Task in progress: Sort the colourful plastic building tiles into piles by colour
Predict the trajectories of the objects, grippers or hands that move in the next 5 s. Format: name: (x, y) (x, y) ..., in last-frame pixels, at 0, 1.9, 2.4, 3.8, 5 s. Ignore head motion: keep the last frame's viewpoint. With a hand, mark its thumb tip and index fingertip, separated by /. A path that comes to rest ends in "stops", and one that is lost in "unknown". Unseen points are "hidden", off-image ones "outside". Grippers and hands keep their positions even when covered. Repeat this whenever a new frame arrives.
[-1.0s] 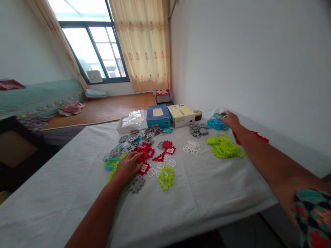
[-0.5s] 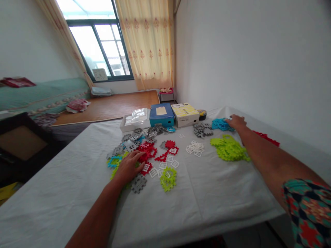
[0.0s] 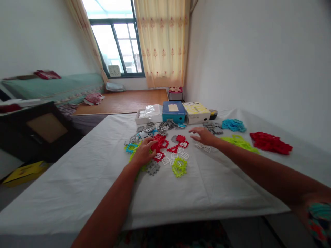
lime green pentagon tile: (179, 167) (179, 167) (179, 167) (179, 167) (178, 159)
left hand: (156, 150)/(159, 142) (157, 151)/(159, 145) (157, 152)/(161, 144) (153, 146)/(156, 143) (153, 139)/(155, 136)

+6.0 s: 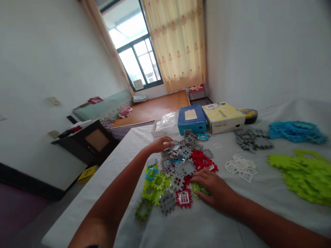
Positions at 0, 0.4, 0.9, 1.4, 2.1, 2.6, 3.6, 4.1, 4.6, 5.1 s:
lime green pentagon tile: (199, 188) (199, 191) (200, 189) (202, 187) (191, 161) (191, 161) (191, 161) (191, 161) (191, 161) (193, 164)
grey square tile: (208, 154) (208, 154) (208, 154) (208, 154) (208, 154) (208, 154) (209, 152) (224, 139) (227, 137) (227, 137)
right hand: (197, 192)/(190, 185) (197, 194)/(190, 184) (198, 192)/(192, 181) (198, 196)/(196, 169) (187, 150)/(184, 144) (186, 185)/(182, 172) (213, 158)/(210, 157) (228, 144)/(227, 140) (208, 155)/(204, 152) (194, 171)/(190, 158)

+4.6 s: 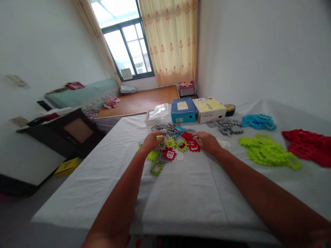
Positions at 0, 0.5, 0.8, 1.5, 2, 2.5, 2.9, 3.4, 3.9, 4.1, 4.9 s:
lime green pentagon tile: (182, 145) (183, 147) (182, 149) (185, 156) stops
grey toothed tile: hidden hidden hidden hidden hidden (176, 144) (178, 142) (179, 140) (211, 127) (225, 121) hidden
left hand: (164, 138)/(166, 135) (170, 144)/(170, 142) (167, 142)/(168, 143) (161, 142)/(164, 140) (164, 149)/(165, 146) (162, 141)/(165, 139) (166, 138)/(169, 138) (166, 136)/(167, 136) (161, 135)/(162, 135) (163, 136)/(164, 136) (171, 143)/(174, 140)
right hand: (196, 139)/(192, 137) (184, 152)/(181, 142) (184, 154)/(180, 147) (186, 149)/(183, 149) (186, 149)/(183, 149) (185, 147)/(181, 145) (183, 144)/(181, 139) (184, 140)/(184, 139) (212, 124)/(215, 123) (220, 120)/(222, 117) (216, 125)/(218, 123)

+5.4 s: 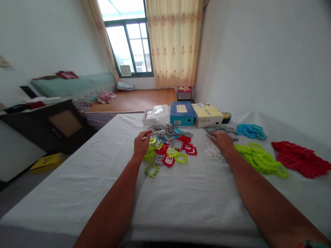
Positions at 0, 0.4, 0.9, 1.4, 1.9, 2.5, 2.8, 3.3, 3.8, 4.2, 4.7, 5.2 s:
grey toothed tile: hidden hidden hidden (174, 145) (202, 133) hidden hidden hidden hidden hidden hidden hidden
grey toothed tile: hidden hidden hidden hidden (178, 145) (178, 145) (174, 144) (210, 131) hidden hidden hidden hidden
grey toothed tile: hidden hidden hidden hidden hidden hidden hidden hidden hidden (178, 147) (191, 135) (209, 132)
left hand: (149, 135)/(152, 132) (136, 140)/(136, 137) (145, 148)/(147, 141) (166, 147)/(166, 149) (170, 148)/(174, 149) (167, 148)/(171, 143) (170, 150)/(174, 150) (169, 149)/(171, 149) (172, 150)/(174, 146) (174, 154)/(178, 151) (169, 148)/(172, 147) (160, 142)/(163, 139)
right hand: (209, 136)/(209, 135) (197, 139)/(195, 137) (195, 141)/(193, 139) (180, 145)/(177, 144) (205, 134)/(206, 132) (187, 144)/(185, 140) (179, 151)/(177, 146) (207, 132)/(208, 132) (203, 133)/(201, 132) (180, 151)/(178, 143) (193, 138)/(193, 136) (215, 133)/(211, 129)

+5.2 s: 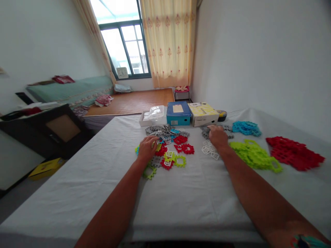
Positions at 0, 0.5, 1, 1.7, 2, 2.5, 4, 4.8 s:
grey toothed tile: hidden hidden (178, 138) (215, 128) hidden hidden hidden hidden
left hand: (157, 142)/(160, 140) (167, 146)/(169, 145) (175, 154)/(181, 149) (151, 141)/(154, 137) (159, 152)/(160, 145) (153, 147)/(154, 147) (158, 142)/(161, 139) (161, 147)/(163, 143)
right hand: (211, 132)/(208, 127) (203, 133)/(199, 131) (180, 142)/(181, 138) (211, 127)/(213, 124) (199, 134)/(197, 130) (193, 137)/(191, 136) (223, 127)/(223, 125) (201, 135)/(196, 134)

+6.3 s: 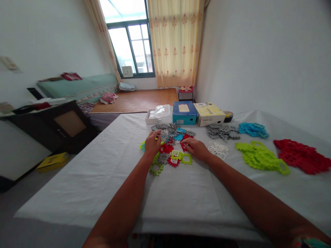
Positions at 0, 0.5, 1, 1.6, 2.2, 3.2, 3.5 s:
grey toothed tile: (177, 147) (177, 147) (177, 146) (224, 126) hidden hidden hidden
left hand: (159, 137)/(161, 131) (165, 137)/(168, 133) (164, 137)/(166, 133) (164, 138)/(166, 135) (173, 145)/(177, 141) (157, 140)/(158, 137) (164, 132)/(163, 127)
right hand: (186, 146)/(181, 144) (185, 145)/(180, 143) (180, 151)/(176, 146) (222, 127)/(227, 122) (183, 144)/(181, 143) (197, 138)/(193, 135) (191, 138)/(189, 135)

